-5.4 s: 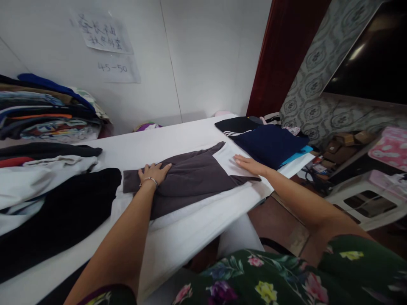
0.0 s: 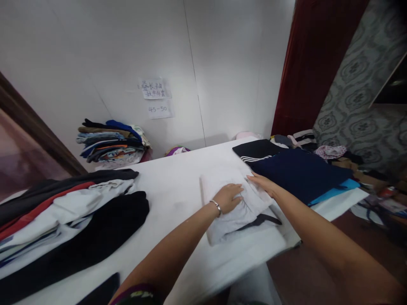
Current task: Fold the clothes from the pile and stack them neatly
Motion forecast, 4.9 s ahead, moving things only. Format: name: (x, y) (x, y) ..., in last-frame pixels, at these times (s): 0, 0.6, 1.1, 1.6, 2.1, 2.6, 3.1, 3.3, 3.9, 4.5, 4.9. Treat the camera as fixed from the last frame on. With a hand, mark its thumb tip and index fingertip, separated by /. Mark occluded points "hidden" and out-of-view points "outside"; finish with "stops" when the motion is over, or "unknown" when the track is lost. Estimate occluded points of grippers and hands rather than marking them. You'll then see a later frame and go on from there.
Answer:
white sweatshirt with gray-brown sleeves: (235, 206) (235, 207) (232, 205) (232, 199) (230, 202) (234, 203) (216, 203) (205, 199) (209, 195) (214, 202) (215, 203)
left hand: (242, 198)/(244, 189) (238, 194)/(234, 183) (239, 194)/(235, 182) (250, 219)/(246, 201) (253, 235)/(248, 211) (215, 197)/(207, 193) (196, 200)/(187, 198) (197, 206)/(191, 207) (175, 199)/(176, 199) (187, 213)/(184, 214) (181, 216)/(180, 217)
right hand: (247, 176)/(243, 173) (245, 173)/(247, 162) (229, 177)/(227, 173) (227, 179)/(226, 174) (231, 191)/(228, 181) (258, 199)/(258, 191) (234, 189)/(233, 177) (219, 171)/(216, 161) (241, 211)/(244, 202) (249, 214)/(251, 200) (249, 212)/(249, 203)

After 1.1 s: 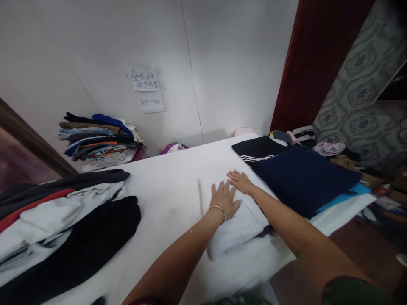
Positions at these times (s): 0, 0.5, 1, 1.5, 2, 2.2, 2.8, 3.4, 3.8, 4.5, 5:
white sweatshirt with gray-brown sleeves: (232, 212) (233, 206) (231, 210) (235, 210) (215, 212) (204, 208) (208, 203) (214, 210) stops
left hand: (241, 201)/(236, 187) (254, 230)/(249, 209) (258, 249)/(250, 221) (215, 204)/(206, 199) (193, 209)/(184, 205) (195, 217)/(188, 216) (170, 208)/(171, 207) (184, 225)/(180, 224) (177, 228)/(176, 228) (176, 207)/(176, 209) (184, 198)/(183, 201)
right hand: (229, 181)/(226, 175) (228, 183)/(226, 177) (232, 198)/(228, 185) (261, 206)/(261, 196) (236, 196)/(234, 182) (219, 176)/(215, 164) (244, 221)/(246, 209) (252, 224)/(253, 206) (252, 221)/(252, 210) (244, 201)/(247, 189) (236, 191)/(238, 184)

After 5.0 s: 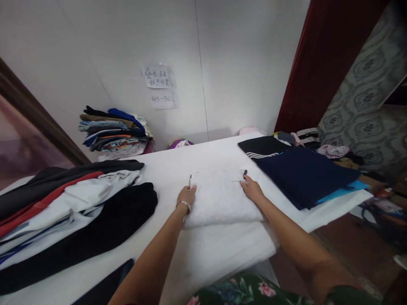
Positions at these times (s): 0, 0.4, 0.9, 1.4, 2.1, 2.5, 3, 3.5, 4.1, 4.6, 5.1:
white sweatshirt with gray-brown sleeves: (221, 197) (222, 198) (223, 198) (225, 197) (224, 196) (223, 197) (222, 198) (220, 198) (222, 196) (223, 197) (214, 209)
left hand: (194, 186)/(193, 188) (197, 181)/(194, 183) (196, 182)/(193, 184) (196, 182)/(193, 184) (197, 182)/(194, 183) (199, 177)/(193, 176) (218, 183)/(212, 178) (218, 184)/(217, 176) (218, 187)/(217, 180) (218, 219)/(226, 225) (187, 208)/(192, 206)
right hand: (242, 182)/(244, 176) (238, 174)/(243, 175) (238, 176)/(242, 179) (239, 171)/(237, 175) (241, 172)/(245, 165) (241, 176)/(243, 168) (228, 179)/(231, 174) (219, 193)/(219, 181) (229, 183)/(228, 176) (233, 172)/(236, 168) (241, 197)/(245, 203)

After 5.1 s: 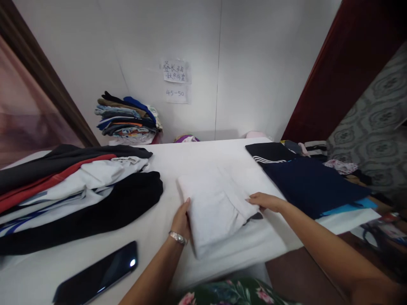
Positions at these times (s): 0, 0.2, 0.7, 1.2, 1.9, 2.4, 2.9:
white sweatshirt with gray-brown sleeves: (218, 205) (216, 205) (209, 209) (211, 213) (230, 215) (227, 218) (224, 212)
left hand: (192, 200)/(196, 199) (196, 199)/(195, 198) (190, 200)/(188, 200) (186, 198)/(193, 203) (206, 202)/(210, 204) (210, 203)/(208, 200) (208, 204)/(207, 203)
right hand: (245, 198)/(248, 204) (241, 192)/(241, 195) (233, 193)/(228, 195) (238, 195)/(232, 189) (286, 215)/(270, 216) (256, 219)/(243, 219) unknown

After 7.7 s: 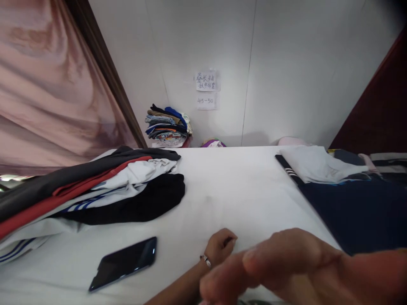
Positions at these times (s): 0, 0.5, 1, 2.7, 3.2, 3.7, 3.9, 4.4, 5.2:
dark gray garment: (86, 171) (86, 171) (86, 171) hidden (193, 178) (227, 210) (229, 211) (225, 220) (235, 225)

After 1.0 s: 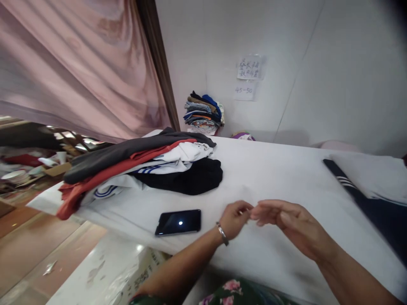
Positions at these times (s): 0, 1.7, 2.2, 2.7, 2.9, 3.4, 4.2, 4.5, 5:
dark gray garment: (137, 148) hidden (240, 163) (268, 202) (273, 203) (264, 211) (277, 218) (274, 214) (285, 206)

